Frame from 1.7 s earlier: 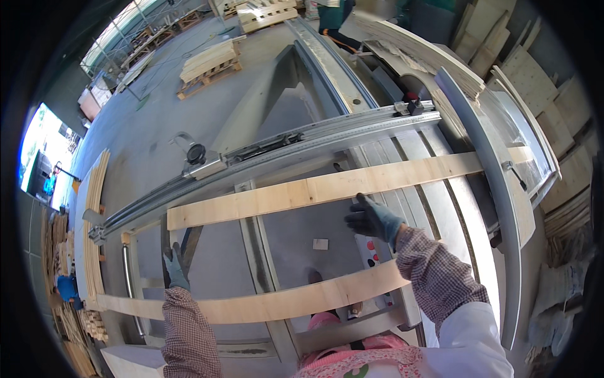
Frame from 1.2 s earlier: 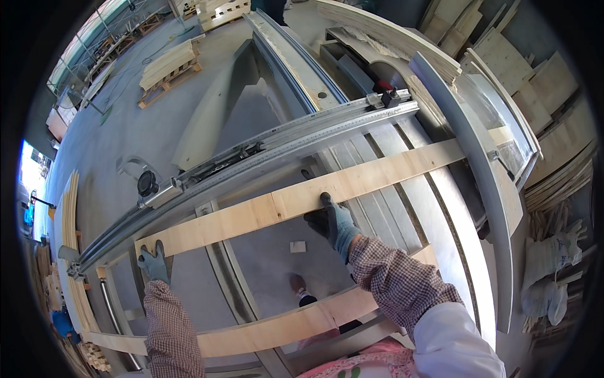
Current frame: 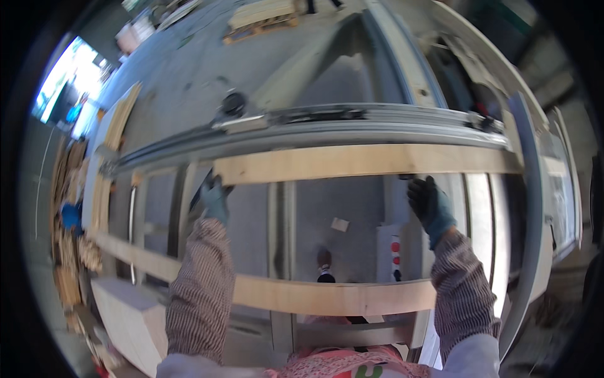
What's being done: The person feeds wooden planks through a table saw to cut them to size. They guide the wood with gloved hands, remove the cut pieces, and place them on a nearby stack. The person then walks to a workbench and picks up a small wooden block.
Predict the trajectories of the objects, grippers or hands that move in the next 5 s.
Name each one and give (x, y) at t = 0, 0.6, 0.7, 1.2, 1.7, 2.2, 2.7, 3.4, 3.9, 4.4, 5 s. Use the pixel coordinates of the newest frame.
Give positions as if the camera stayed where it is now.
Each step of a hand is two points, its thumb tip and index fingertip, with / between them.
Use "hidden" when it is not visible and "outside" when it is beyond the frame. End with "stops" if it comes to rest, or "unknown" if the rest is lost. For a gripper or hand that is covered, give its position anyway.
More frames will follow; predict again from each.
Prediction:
light plywood strip: (382, 160) (387, 154) (388, 153) (386, 157) (377, 154) (363, 156) (369, 156) (396, 156) (407, 154) (407, 154) (402, 154)
metal flip stop: (215, 87) (215, 87) (215, 87) (199, 107) (207, 150) stops
left hand: (218, 176)/(219, 172) (211, 143)/(201, 137) (210, 105)/(200, 105) (207, 133)/(200, 130) (244, 187)/(236, 177) (268, 167)/(273, 170) (267, 166)/(274, 168) (269, 165)/(261, 169) (268, 164)/(261, 167) (269, 164)/(263, 168) (273, 162)/(264, 166)
right hand: (430, 175)/(416, 181) (388, 160)/(379, 161) (389, 161)/(380, 163) (398, 162)/(391, 160) (388, 159)/(384, 160) (378, 160)/(372, 161) (393, 156)/(387, 161) (447, 149)/(461, 128) (438, 152)/(444, 122) stops

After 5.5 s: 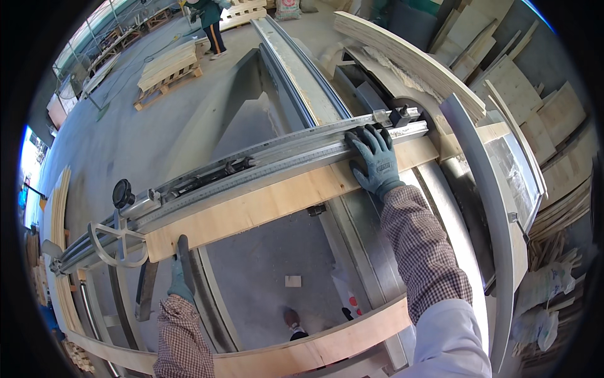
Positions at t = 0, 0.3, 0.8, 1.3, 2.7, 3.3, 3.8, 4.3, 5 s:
light plywood strip: (298, 193) (297, 189) (304, 186) (251, 209) (321, 281) (475, 342) (549, 306) (541, 253) (511, 169)
light plywood strip: (260, 361) (260, 361) (260, 361) (260, 361) (260, 361) (260, 361) (260, 361) (224, 338) (228, 323)
sliding saw table with crosscut fence: (226, 177) (230, 174) (234, 176) (198, 189) (238, 182) stops
left hand: (183, 238)/(184, 240) (184, 238)/(185, 240) (185, 239)/(187, 239) (188, 233)/(194, 234) (164, 354)/(183, 335) outside (421, 345)/(422, 322) (318, 362)/(315, 347) (223, 351)/(205, 339)
right hand: (355, 166)/(351, 135) (359, 167)/(355, 137) (360, 170)/(356, 138) (369, 162)/(365, 137) (331, 295)/(320, 287) (397, 297)/(377, 284) (443, 324)/(424, 312) (464, 269)/(452, 251) (485, 190)/(482, 185)

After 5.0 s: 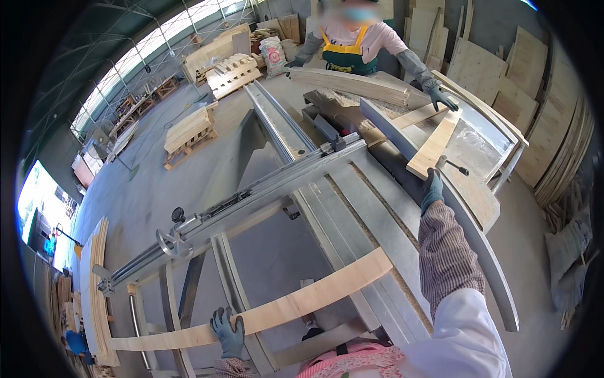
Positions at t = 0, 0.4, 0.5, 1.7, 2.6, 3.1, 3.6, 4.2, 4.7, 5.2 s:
light plywood strip: (255, 319) (262, 317) (262, 316) (252, 320) (258, 318) (254, 319) (253, 319) (253, 320) (276, 279) (283, 275)
left hand: (242, 317)/(229, 307) (230, 315)/(224, 311) (229, 315)/(224, 312) (229, 316)/(226, 313) (227, 316)/(224, 312) (227, 316)/(224, 313) (229, 314)/(225, 315) (240, 342)/(220, 310) (222, 333)/(200, 304) (221, 328)/(206, 302)
right hand: (433, 168)/(433, 166) (381, 257)/(381, 243) (375, 264)/(374, 248) (372, 266)/(370, 250) (370, 266)/(368, 250) (371, 266)/(370, 250) (372, 265)/(370, 249) (374, 284)/(364, 249) (374, 229)/(370, 210) (328, 255)/(310, 238)

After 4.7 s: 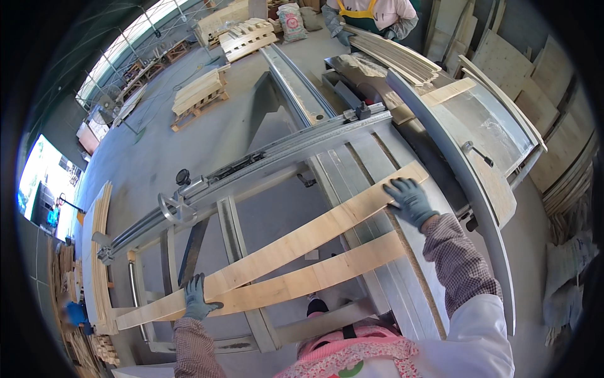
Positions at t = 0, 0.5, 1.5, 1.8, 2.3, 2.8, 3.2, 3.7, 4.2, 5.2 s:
light plywood strip: (281, 251) (289, 245) (267, 237) (258, 239) (259, 234) (280, 220) (298, 208) (307, 194) (322, 187) (318, 189)
left hand: (221, 307)/(200, 275) (220, 301)/(206, 274) (308, 232)/(293, 204) (252, 243)/(234, 229) (211, 263)/(198, 267) (189, 273)/(195, 271) (225, 254)/(229, 255) (238, 253)/(234, 252) (232, 231)/(242, 230) (226, 241)/(230, 241)
right hand: (390, 207)/(388, 186) (340, 229)/(323, 209) (326, 220)/(313, 191) (343, 207)/(325, 179) (292, 222)/(276, 206) (347, 202)/(330, 173) (351, 193)/(356, 206) (345, 179)/(340, 186) (343, 182)/(341, 187) (363, 173)/(357, 176)

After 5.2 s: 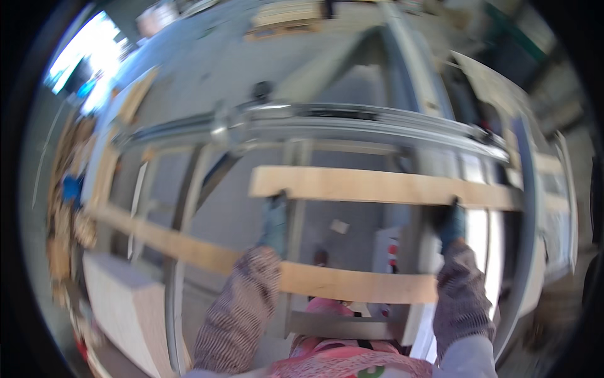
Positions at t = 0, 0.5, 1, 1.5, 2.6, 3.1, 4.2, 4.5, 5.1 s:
light plywood strip: (411, 189) (393, 161) (387, 160) (416, 158) (422, 160) stops
left hand: (280, 195)/(281, 193) (278, 162)/(283, 165) (283, 156)/(284, 160) (272, 155)/(273, 161) (290, 151)/(283, 157) (292, 151)/(283, 156) (279, 154)/(275, 158) (280, 152)/(275, 156) (289, 151)/(283, 154)
right hand: (453, 196)/(443, 193) (447, 173)/(438, 174) (435, 169)/(426, 175) (429, 164)/(421, 172) (427, 163)/(420, 171) (434, 168)/(435, 181) (462, 168)/(459, 173) stops

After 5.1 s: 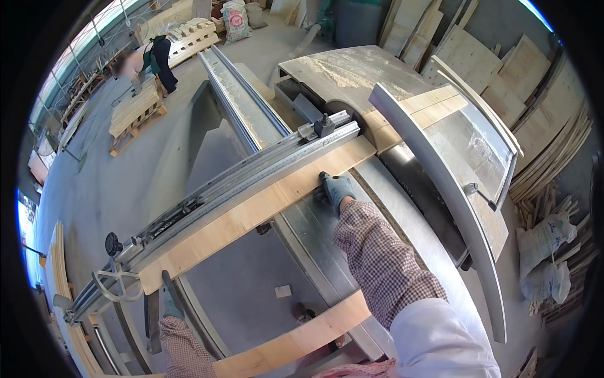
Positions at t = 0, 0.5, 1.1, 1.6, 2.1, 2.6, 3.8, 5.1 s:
light plywood strip: (274, 198) (263, 203) (266, 206) (269, 202) (269, 206) (263, 215) (333, 194) (458, 148)
light plywood strip: (241, 366) (241, 366) (241, 366) (241, 366) (241, 366) (241, 366) (241, 366) (233, 348)
left hand: (165, 273)/(169, 272) (161, 275)/(167, 275) (162, 277)/(170, 277) (162, 272)/(171, 273) (164, 274)/(168, 272) (165, 278)/(168, 276) (141, 351)/(150, 320) outside/(209, 366)
right hand: (323, 172)/(320, 184) (333, 191)/(328, 199) (390, 147)/(388, 149) (400, 160)/(398, 155) (298, 225)/(287, 198) (293, 223)/(284, 191) (441, 308)/(456, 266) (328, 312)/(301, 291)

